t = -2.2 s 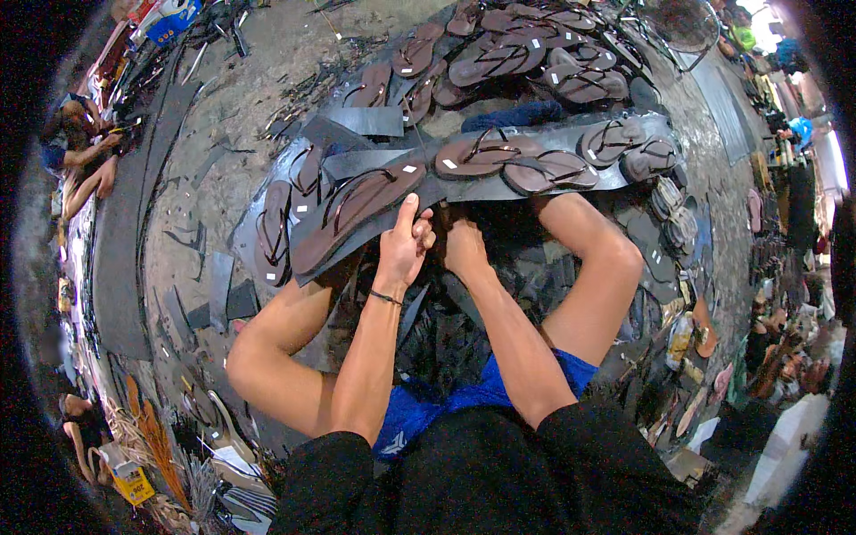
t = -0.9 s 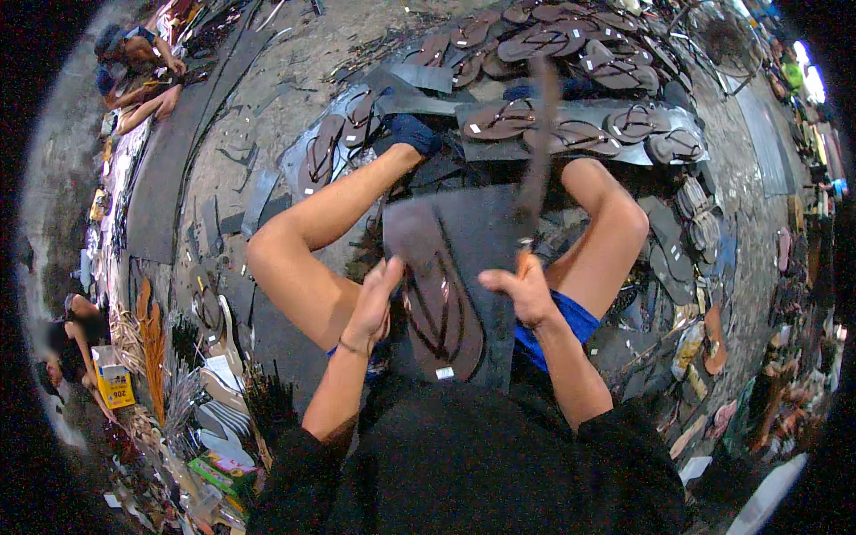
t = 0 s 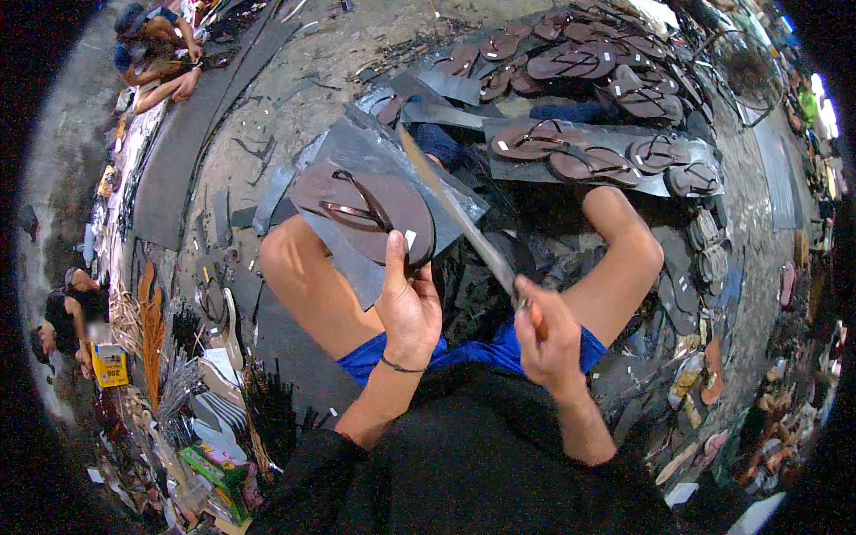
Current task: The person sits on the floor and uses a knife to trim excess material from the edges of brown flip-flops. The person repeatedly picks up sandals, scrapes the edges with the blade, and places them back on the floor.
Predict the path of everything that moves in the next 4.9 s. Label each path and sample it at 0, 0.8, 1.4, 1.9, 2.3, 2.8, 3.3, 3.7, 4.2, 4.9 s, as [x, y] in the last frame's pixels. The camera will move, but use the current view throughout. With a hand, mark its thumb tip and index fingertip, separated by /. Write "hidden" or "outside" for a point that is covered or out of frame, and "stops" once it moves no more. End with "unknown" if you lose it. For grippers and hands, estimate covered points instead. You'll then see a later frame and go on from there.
long knife with orange handle: [475, 234] [396, 227] [363, 246] [365, 256] [350, 241] [365, 211] [384, 175] [411, 325] [398, 335] [360, 309]
brown flip-flop: [364, 214] [361, 243] [360, 255] [353, 273] [355, 276] [366, 282] [380, 320] [345, 358] [358, 366] [381, 372]
left hand: [387, 241]/[397, 231] [377, 282]/[390, 270] [352, 300]/[367, 277] [353, 320]/[371, 298] [350, 331]/[376, 311] [359, 352]/[384, 333] [351, 254]/[348, 238] [300, 288]/[326, 280] [319, 296]/[332, 282] [392, 335]/[396, 317]
right hand: [523, 313]/[524, 283] [458, 300]/[466, 273] [449, 316]/[442, 267] [458, 332]/[459, 305] [437, 306]/[432, 280] [386, 214]/[392, 203] [435, 250]/[427, 235] [479, 372]/[477, 348] [472, 369]/[474, 343] [460, 328]/[443, 297]

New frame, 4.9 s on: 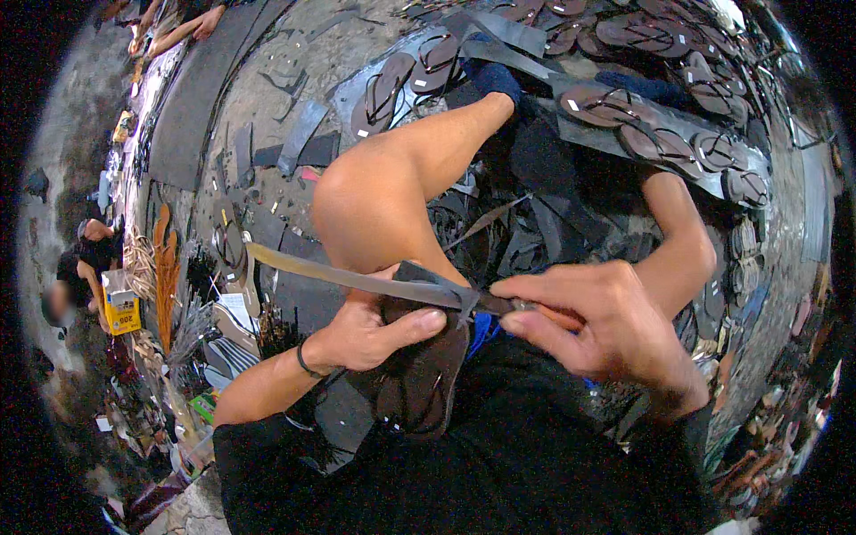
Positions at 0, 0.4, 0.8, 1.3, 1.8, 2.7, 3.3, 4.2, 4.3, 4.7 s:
long knife with orange handle: [408, 290] [446, 117] [475, 156] [468, 280] [472, 306] [462, 128] [462, 220] [417, 260] [401, 254] [647, 139]
brown flip-flop: [423, 358] [434, 244] [436, 206] [402, 250] [406, 251] [403, 266] [392, 307] [409, 344] [412, 347] [426, 65]
left hand: [439, 318]/[444, 296] [426, 369]/[414, 278] [445, 197]/[472, 178] [436, 279]/[447, 265] [410, 266]/[426, 253] [435, 312]/[438, 295] [342, 203]/[356, 189] [380, 263]/[381, 240] [388, 272]/[388, 242] [345, 185]/[352, 158]
right hand: [521, 325]/[507, 287] [525, 262]/[498, 210] [539, 268]/[556, 231] [520, 340]/[514, 320] [531, 363]/[533, 339] [467, 156]/[456, 164] [528, 303]/[532, 273] [503, 308]/[508, 276] [489, 304]/[494, 270] [646, 217]/[633, 193]

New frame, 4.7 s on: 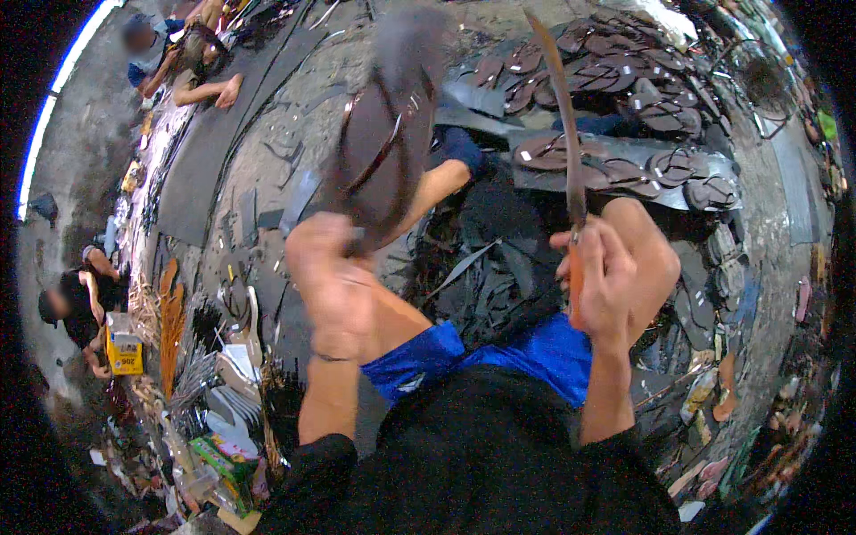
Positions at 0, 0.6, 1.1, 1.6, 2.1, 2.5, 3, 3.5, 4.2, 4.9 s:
long knife with orange handle: [571, 167] [507, 284] [453, 287] [541, 208] [644, 241] [569, 210] [529, 213] [492, 146] [504, 172] [556, 155]
brown flip-flop: [385, 140] [417, 226] [405, 294] [473, 247] hidden hidden hidden hidden hidden hidden
brown flip-flop: [618, 178] [618, 178] [618, 178] [618, 178] [599, 161] [464, 167] [461, 158] [457, 152] [419, 274] [468, 349]
brown flip-flop: [551, 152] [551, 152] [551, 152] [551, 152] [532, 134] [408, 144] [415, 143] [411, 141] [436, 188] [514, 249]
grey rubber sheet with pair of brown flip-flops: [685, 178] [685, 178] [685, 178] [685, 178] [681, 175] [591, 161] [590, 162] [581, 156] [598, 167] [598, 167]
left hand: [332, 232]/[337, 214] [449, 236]/[454, 226] [443, 332]/[436, 305] [481, 317]/[476, 284] [509, 152]/[515, 149] [410, 186]/[423, 187] [487, 150]/[494, 162] [476, 152]/[483, 161] [377, 236]/[395, 224] [486, 295]/[481, 263]
right hand: [580, 232]/[570, 216] [537, 347]/[549, 329] [496, 339]/[504, 319] [529, 266]/[534, 278] [620, 262]/[618, 259] [556, 243]/[555, 235] [523, 260]/[533, 262] [498, 204]/[506, 206] [496, 243]/[486, 224] [541, 281]/[538, 271]

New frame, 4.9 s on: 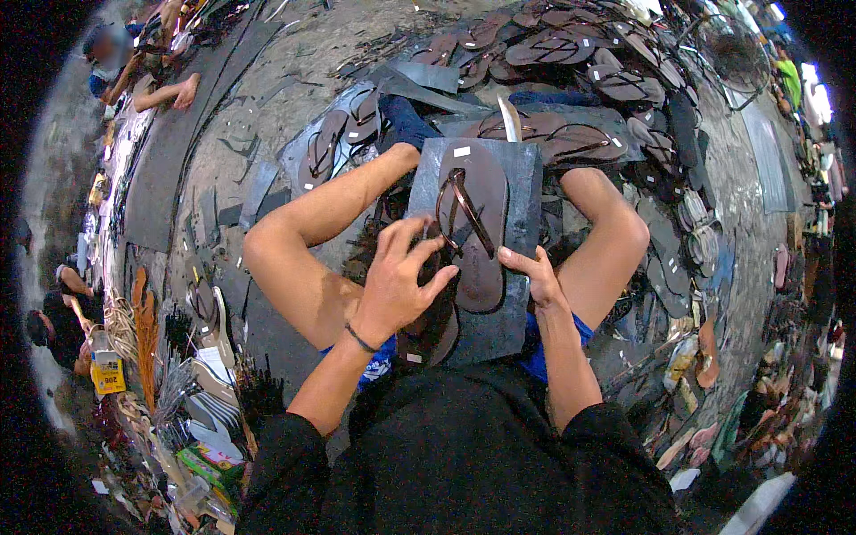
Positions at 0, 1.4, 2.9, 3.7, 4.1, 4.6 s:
long knife with orange handle: [511, 123] [512, 238] [464, 173] [468, 188] [441, 154] [413, 145]
brown flip-flop: [431, 328] [431, 190] [433, 172] [430, 176] [424, 172] [420, 182]
brown flip-flop: [472, 221] [448, 132] [457, 123] [455, 127] [458, 126] [458, 144]
left hand: [446, 270]/[437, 237] [436, 185]/[436, 182] [442, 190]/[445, 188] [442, 198]/[446, 196] [430, 196]/[433, 194] [414, 213]/[417, 204]
right hand: [502, 253]/[500, 243] [514, 312]/[523, 291] [477, 248]/[484, 239] [504, 181]/[488, 168] [502, 165]/[486, 154] [471, 154]/[459, 142]

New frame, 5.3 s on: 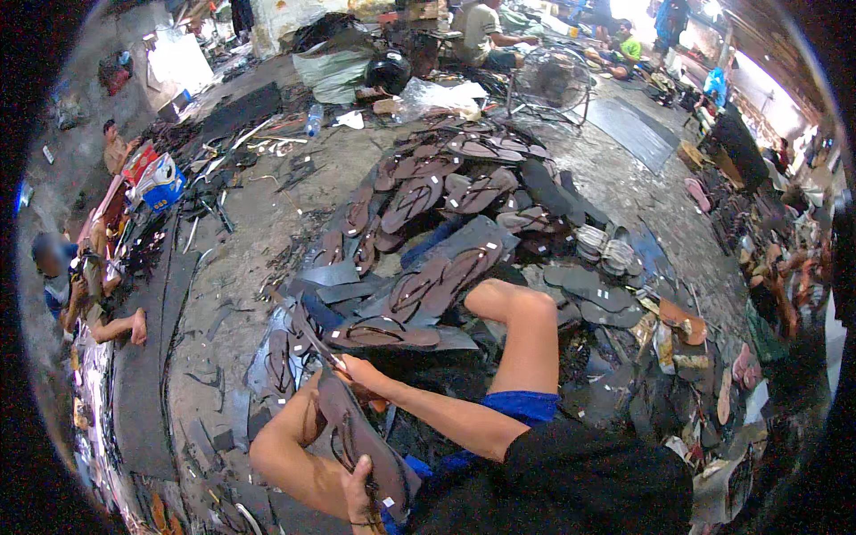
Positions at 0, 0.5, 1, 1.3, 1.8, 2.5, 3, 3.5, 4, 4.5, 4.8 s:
long knife with orange handle: [314, 341] [271, 355] [280, 332] [308, 377] [366, 360] [404, 470] [355, 471] [320, 406] [369, 440] [420, 476] [363, 461]
brown flip-flop: [364, 448] [341, 466] [336, 485] [394, 474] [384, 463] [375, 507] [393, 505] [321, 437] [338, 447] [348, 464] [350, 467]
left hand: [364, 459]/[358, 444] [350, 479]/[325, 464] [360, 486]/[324, 470] [331, 428]/[326, 418] [337, 428]/[339, 419] [360, 478]/[359, 464] [406, 473]/[393, 457] [322, 454]/[334, 426] [339, 448]/[348, 429] [349, 478]/[362, 467] [348, 476]/[370, 471]
right hand: [332, 370]/[338, 371] [293, 389]/[305, 391] [293, 360]/[301, 364] [317, 389]/[325, 394] [390, 392]/[380, 392] [479, 453]/[465, 438] [424, 449]/[427, 435] [403, 433]/[413, 418] [459, 460]/[458, 447] [486, 473]/[474, 463] [427, 468]/[418, 451]

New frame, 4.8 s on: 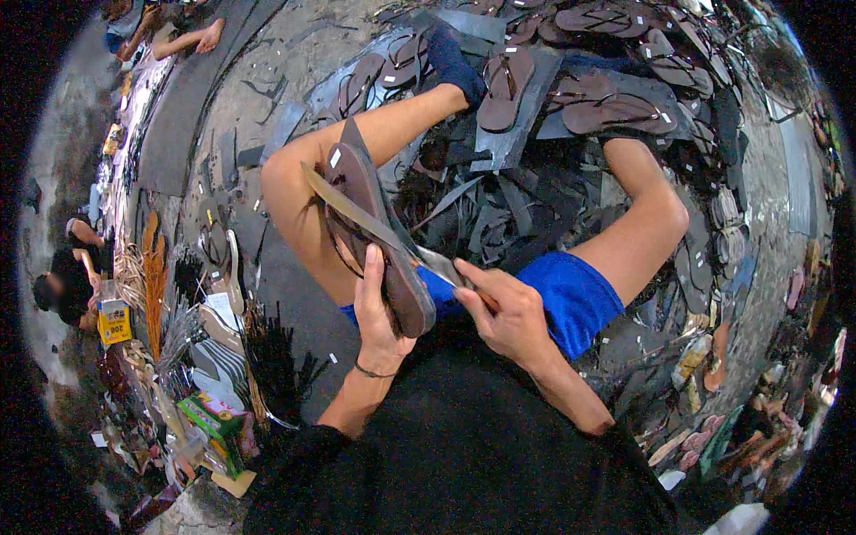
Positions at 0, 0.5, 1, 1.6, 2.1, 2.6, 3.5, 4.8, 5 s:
long knife with orange handle: [395, 241] [427, 111] [416, 286] [400, 219] [560, 61] [539, 55] [483, 218] [372, 237] [381, 225]
brown flip-flop: [374, 241] [411, 280] [363, 298] [382, 306] [344, 89] [404, 142] [403, 201] [369, 247] [375, 261]
left hand: [365, 250]/[395, 256] [399, 246]/[391, 214] [309, 205]/[326, 203] [371, 244]/[365, 226] [259, 139]/[281, 115] [439, 152]/[456, 137] [408, 205]/[434, 190] [367, 277]/[393, 265] [361, 288]/[392, 279]
right hand: [462, 292]/[464, 265] [440, 219]/[452, 197] [489, 342]/[492, 314] [495, 268]/[497, 235] [572, 143]/[546, 148] [515, 199]/[528, 179] [538, 291]/[548, 268] [433, 280]/[441, 257] [442, 270]/[447, 255]

